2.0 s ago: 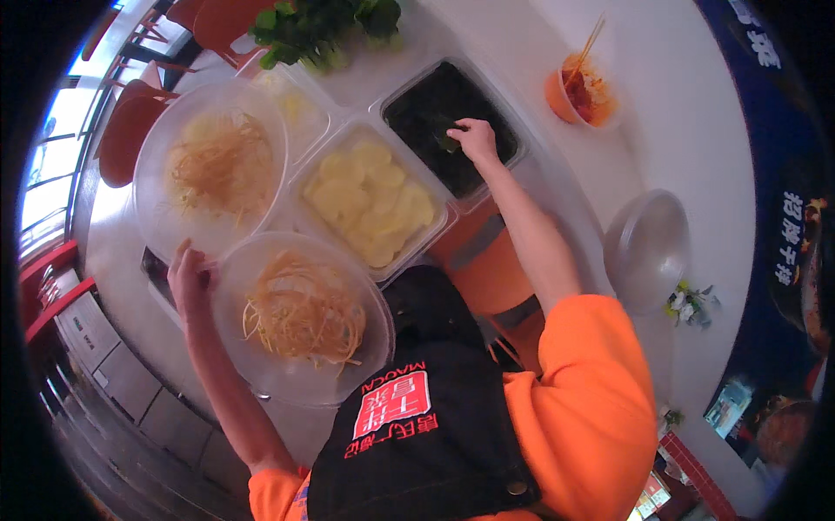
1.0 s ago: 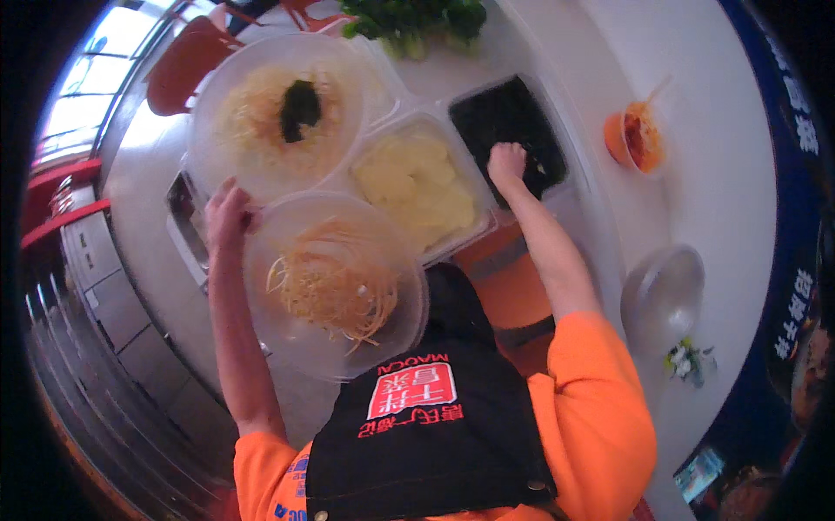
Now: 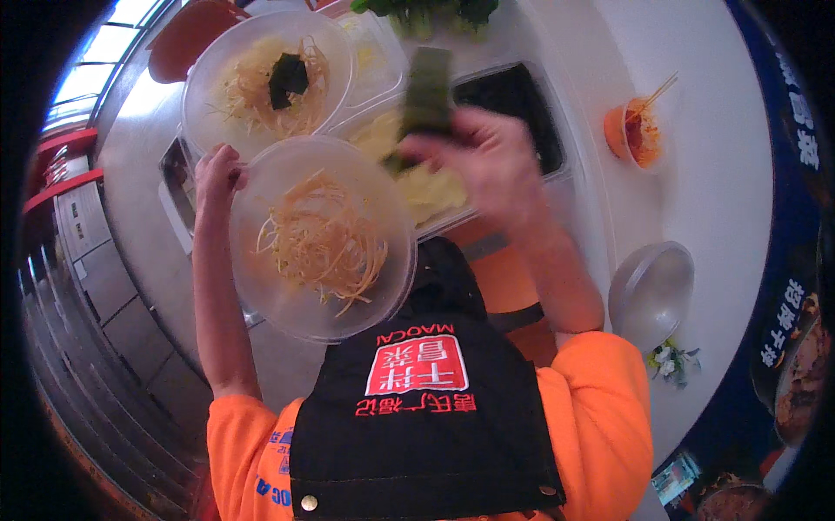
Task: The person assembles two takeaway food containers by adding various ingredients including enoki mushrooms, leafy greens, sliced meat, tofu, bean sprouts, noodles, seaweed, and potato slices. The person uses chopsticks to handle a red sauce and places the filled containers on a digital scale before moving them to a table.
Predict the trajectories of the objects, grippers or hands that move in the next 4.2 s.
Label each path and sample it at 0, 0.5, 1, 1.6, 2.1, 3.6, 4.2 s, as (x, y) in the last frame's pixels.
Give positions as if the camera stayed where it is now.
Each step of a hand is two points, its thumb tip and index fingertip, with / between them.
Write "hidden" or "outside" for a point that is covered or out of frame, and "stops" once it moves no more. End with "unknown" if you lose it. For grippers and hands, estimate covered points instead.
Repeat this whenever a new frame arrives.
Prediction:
clear round plastic bowl of noodles: (267, 89) (238, 127) (235, 136) (253, 134) (240, 144) (233, 150) (232, 147)
clear round plastic bowl of noodles: (322, 238) (311, 267) (313, 269) (322, 278) (317, 274) stops
dark green seaweed piece: (287, 79) (252, 118) (248, 127) (275, 120) (258, 128) (250, 132) (249, 132)
long dark green seaweed strip: (425, 104) (300, 275) (301, 277) (301, 286) (301, 285) (303, 282) (279, 275)
pale yellow potato slices: hidden hidden (403, 148) (249, 154) (240, 164) (234, 167) (234, 168)
pale yellow potato slices: hidden hidden hidden hidden hidden (464, 143) (322, 293)
left hand: (231, 151)/(233, 158) (209, 196)/(212, 196) (214, 204)/(211, 196) (229, 202)/(223, 189) (222, 208)/(223, 200) (216, 212)/(220, 218) (216, 217)/(219, 219)
right hand: (421, 158)/(413, 146) (423, 159)/(431, 144) (407, 151)/(415, 150) (395, 138)/(406, 110) (434, 151)/(432, 143) (462, 141)/(470, 130) (420, 114)/(426, 100)

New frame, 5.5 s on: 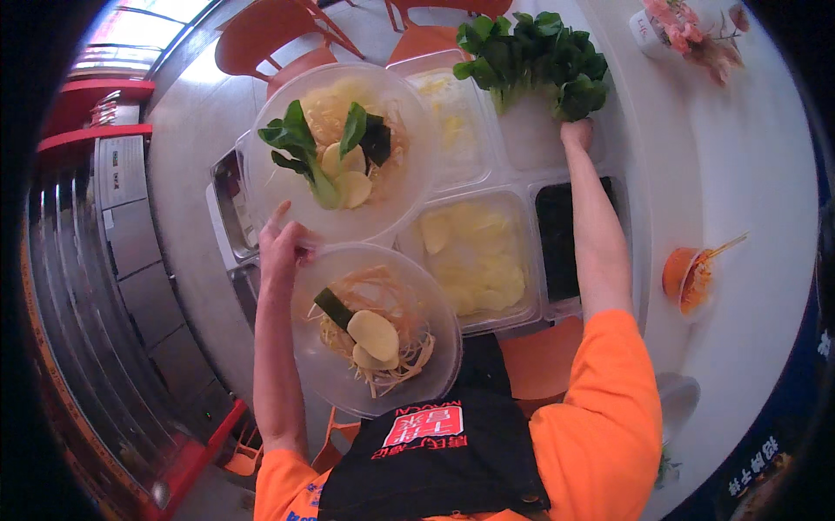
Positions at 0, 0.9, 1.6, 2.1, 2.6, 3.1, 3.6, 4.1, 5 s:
clear round plastic bowl of noodles: (342, 154) (270, 193) (266, 225) (278, 212) (281, 210) (283, 232) (278, 217) (278, 214) (278, 231)
clear round plastic bowl of noodles: (374, 328) (352, 329) (362, 345) (372, 342) (372, 350) (368, 361) (367, 347) (366, 346) (359, 331)
dark green seaweed piece: (376, 141) (291, 173) (281, 199) (297, 187) (306, 194) (307, 215) (300, 195) (303, 195) (286, 210)
long dark green seaweed strip: (334, 309) (318, 323) (326, 337) (332, 333) (329, 340) (328, 351) (328, 337) (328, 335) (324, 325)
pale yellow potato slices: (346, 175) (283, 211) (280, 237) (289, 227) (294, 231) (295, 247) (290, 231) (292, 233) (282, 236)
pale yellow potato slices: (373, 339) (359, 333) (372, 347) (376, 347) (373, 357) (369, 369) (371, 353) (371, 352) (363, 342)
leafy green bok choy: (308, 156) (245, 207) (243, 242) (252, 226) (257, 224) (259, 244) (255, 231) (255, 230) (268, 246)
leafy green bok choy: (578, 99) (330, 353) (340, 366) (339, 362) (336, 369) (335, 381) (336, 367) (335, 367) (331, 354)
white konjac noodle knot: hidden hidden hidden (474, 124) (418, 127) (444, 135) (458, 141) (460, 126) (343, 359)
left hand: (298, 228)/(290, 203) (252, 268)/(253, 260) (260, 296)/(256, 284) (269, 288)/(260, 270) (271, 287)/(262, 267) (274, 304)/(264, 282) (269, 290)/(260, 272) (267, 284)/(261, 266) (269, 273)/(273, 270)
right hand: (567, 119)/(574, 119) (461, 227)/(461, 211) (469, 138)/(476, 124) (470, 122)/(464, 110) (408, 137)/(402, 126) (437, 163)/(445, 140) (455, 149)/(460, 139) (455, 130)/(453, 125) (357, 359)/(332, 347)

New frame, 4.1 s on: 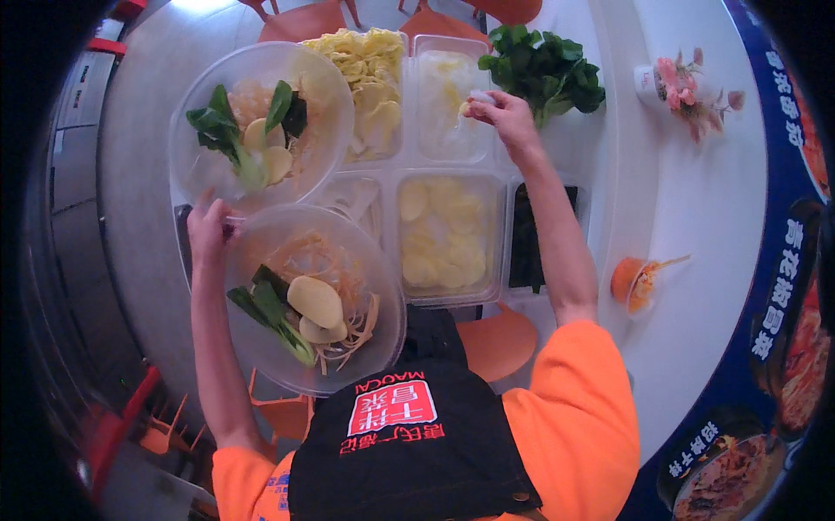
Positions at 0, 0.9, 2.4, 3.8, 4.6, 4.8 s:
clear round plastic bowl of noodles: (262, 128) (260, 141) (262, 114) (275, 117) (290, 102) (283, 104)
clear round plastic bowl of noodles: (313, 300) (313, 278) (310, 285) (321, 269) (324, 255) (322, 263)
dark green seaweed piece: (296, 116) (282, 118) (296, 103) (305, 104) (320, 93) (313, 95)
long dark green seaweed strip: (271, 280) (272, 265) (265, 266) (276, 253) (280, 236) (277, 242)
pale yellow potato slices: (267, 152) (262, 148) (267, 135) (280, 132) (295, 118) (286, 122)
pale yellow potato slices: (317, 307) (314, 292) (311, 292) (322, 277) (324, 266) (322, 270)
leafy green bok choy: (231, 137) (241, 155) (231, 120) (246, 122) (262, 101) (251, 108)
leafy green bok choy: (273, 320) (272, 303) (266, 305) (275, 291) (278, 275) (275, 280)
white konjac noodle knot: (478, 100) (307, 293) (329, 253) (344, 239) (350, 228) (343, 237)
left hand: (222, 201)/(218, 182) (229, 188)/(233, 187) (219, 182)/(216, 172) (236, 174)/(232, 163) (251, 155)/(245, 142) (240, 167)/(233, 154)
right hand: (473, 101)/(469, 98) (325, 294)/(299, 274) (462, 93)/(459, 84) (456, 105)/(456, 94) (409, 125)/(406, 105) (475, 81)/(473, 74)

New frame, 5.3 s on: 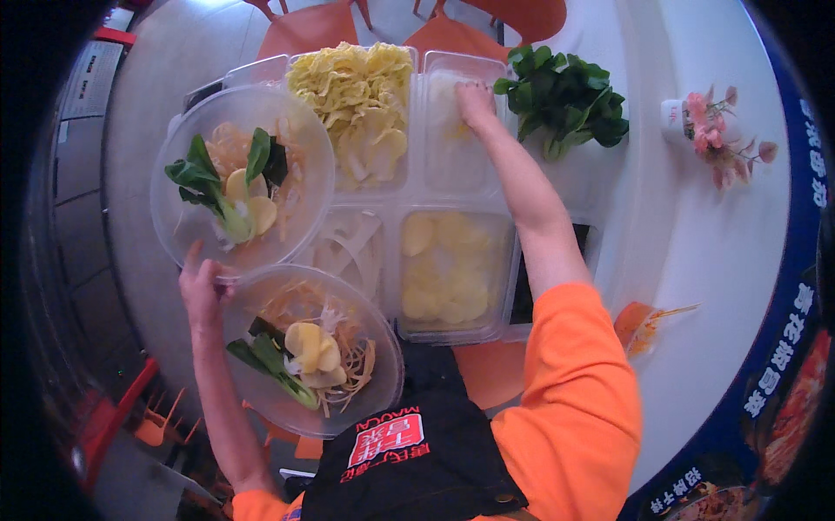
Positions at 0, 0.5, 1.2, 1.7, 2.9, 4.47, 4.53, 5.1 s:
clear round plastic bowl of noodles: (243, 180) (250, 173) (252, 173) (251, 172) (250, 170) (227, 172) (227, 172) (236, 156)
clear round plastic bowl of noodles: (311, 349) (314, 347) (312, 346) (313, 346) (313, 327) (295, 323) (296, 324) (299, 318)
dark green seaweed piece: (275, 164) (284, 158) (286, 159) (284, 158) (281, 154) (258, 155) (258, 155) (248, 152)
long dark green seaweed strip: (266, 331) (269, 327) (268, 327) (269, 326) (268, 310) (254, 306) (254, 307) (257, 299)
pale yellow potato slices: (252, 202) (259, 195) (259, 197) (259, 195) (259, 189) (239, 190) (239, 190) (258, 190)
pale yellow potato slices: (314, 354) (318, 352) (318, 350) (317, 350) (320, 344) (299, 330) stops
leafy green bok choy: (213, 189) (219, 181) (220, 181) (219, 181) (224, 183) (202, 182) (202, 181) (211, 160)
leafy green bok choy: (273, 367) (275, 366) (275, 366) (274, 363) (275, 350) (259, 343) (260, 343) (258, 335)
white konjac noodle knot: (331, 318) (334, 315) (334, 314) (334, 313) hidden (314, 293) (314, 292) (318, 286)
yellow vegetable strips: hidden hidden hidden (466, 96) (301, 358) (296, 328) stops
pale napa cabbage leaves: hidden hidden hidden hidden hidden (418, 119) (420, 120) (242, 132)
left hand: (211, 262)/(202, 239) (215, 256)/(202, 233) (216, 256)/(204, 234) (218, 253)/(207, 233) (219, 233)/(221, 237) (202, 247)/(194, 230) (202, 246)/(195, 230) (209, 232)/(201, 212)
right hand: (463, 96)/(458, 92) (464, 97)/(463, 91) (445, 97)/(443, 92) (451, 100)/(465, 98) (320, 352)/(311, 331) (430, 128)/(428, 121) (429, 126)/(427, 121) (294, 118)/(294, 93)

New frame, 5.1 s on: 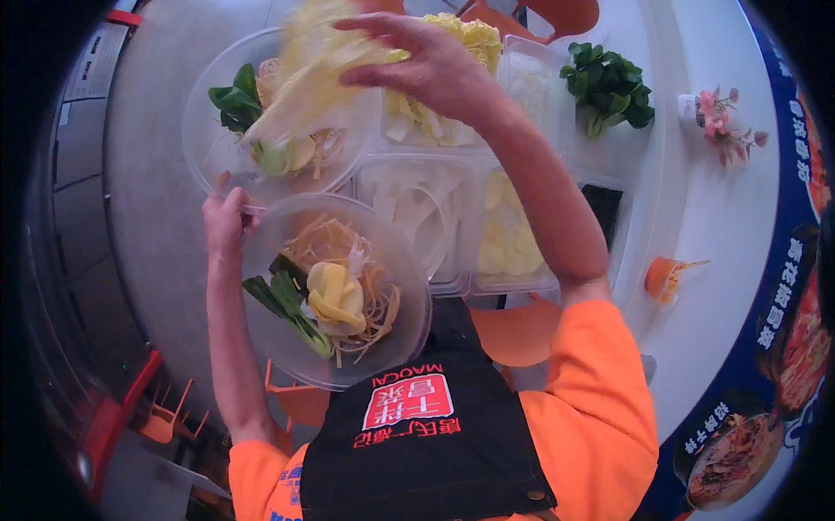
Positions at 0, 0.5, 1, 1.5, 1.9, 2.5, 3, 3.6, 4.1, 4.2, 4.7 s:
clear round plastic bowl of noodles: (277, 115) (260, 139) (254, 135) (224, 149) (187, 192) (210, 176) (232, 173) (247, 173) (252, 150) (251, 148) (244, 158)
clear round plastic bowl of noodles: (335, 290) (332, 297) (333, 289) (320, 297) (301, 314) (314, 297) (326, 308) (333, 315) (330, 297) stops
long dark green seaweed strip: (288, 270) (287, 279) (287, 279) (273, 290) (262, 310) (273, 292) (283, 299) (291, 304) (283, 282) stops
pale yellow potato slices: (337, 298) (336, 302) (338, 299) (327, 301) (310, 313) (323, 297) (331, 309) (340, 318) (332, 300) stops
leafy green bok choy: (248, 117) (231, 149) (227, 147) (205, 164) (178, 213) (191, 195) (213, 187) (226, 186) (231, 158) (228, 160) (222, 172)
leafy green bok choy: (288, 310) (292, 318) (294, 316) (265, 318) (259, 334) (270, 316) (276, 322) (283, 327) (275, 307) stops
white konjac noodle knot: (357, 257) (351, 263) (352, 257) (337, 259) (307, 272) (321, 260) (338, 273) (348, 281) (346, 268) stops
pale napa cabbage leaves: (317, 72) (275, 131) (275, 129) (254, 132) (207, 165) (230, 150) (260, 151) (275, 153) (283, 140) stops
pale napa cabbage leaves: hidden (440, 88) (453, 90) (312, 331) (305, 337) (313, 319) (319, 329) (327, 339) (318, 319) stops
orange pumpkin slices: hidden hidden hidden hidden hidden hidden (415, 153) (427, 162) (267, 143) (247, 154) (249, 166)
left hand: (240, 193)/(229, 174) (233, 215)/(221, 197) (229, 210)/(222, 199) (206, 230)/(194, 219) (188, 270)/(183, 260) (205, 255)/(197, 244) (219, 252)/(207, 235) (231, 254)/(218, 236) (234, 225)/(223, 205) (232, 225)/(221, 205) (227, 234)/(217, 216)
right hand: (382, 64)/(379, 42) (424, 110)/(428, 97) (457, 88)/(461, 68) (363, 257)/(336, 214) (382, 186)/(382, 167) (427, 131)/(425, 124) (417, 158)/(419, 147) (425, 171)/(428, 158) (285, 135)/(287, 123) (272, 128)/(274, 118) (425, 161)/(418, 150)

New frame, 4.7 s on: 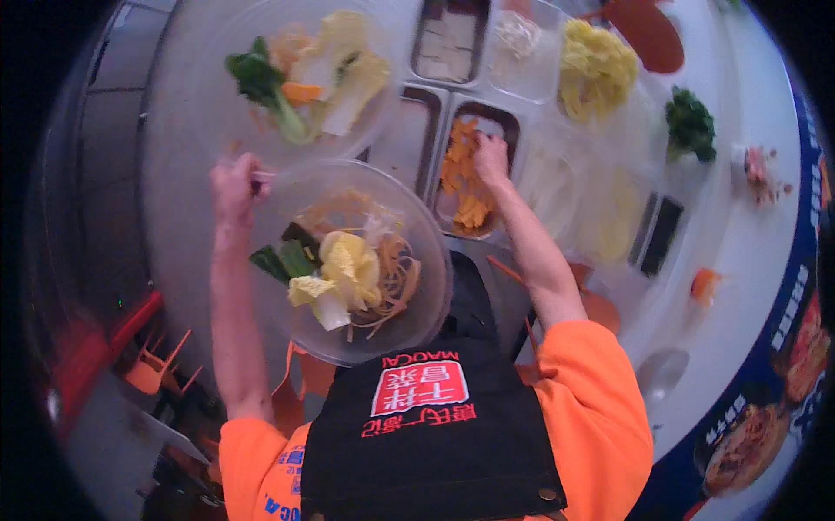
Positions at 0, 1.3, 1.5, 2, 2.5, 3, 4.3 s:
clear round plastic bowl of noodles: (298, 81) (291, 89) (289, 91) (290, 95) (294, 87) (283, 83) (329, 63)
clear round plastic bowl of noodles: (350, 262) (345, 261) (347, 259) (354, 254) (354, 253) (352, 256) (366, 253)
pale yellow potato slices: (351, 264) (350, 264) (350, 262) (356, 259) (358, 259) (355, 260) (367, 256)
leafy green bok choy: (267, 89) (260, 97) (259, 98) (262, 101) (266, 93) (253, 95) (295, 66)
pale napa cabbage leaves: (342, 74) (331, 80) (331, 81) (332, 84) (337, 81) (326, 75) (372, 58)
orange pumpkin slices: (300, 91) (295, 99) (294, 99) (294, 99) (300, 94) (287, 96) (331, 73)
orange pumpkin slices: hidden hidden (480, 154) (487, 154) (392, 237) (372, 232) (390, 230)
bunch of white enoki mushrooms: (517, 35) (517, 35) (517, 35) (517, 35) (517, 35) (517, 35) outside
left hand: (252, 159)/(245, 139) (250, 164)/(238, 150) (249, 164)/(237, 149) (252, 159)/(256, 165) (258, 152)/(260, 160) (247, 161)/(241, 151) (272, 135)/(262, 115)
right hand: (482, 146)/(477, 133) (478, 162)/(479, 152) (480, 165)/(480, 153) (487, 163)/(489, 149) (413, 237)/(407, 203) (503, 134)/(504, 125) outside

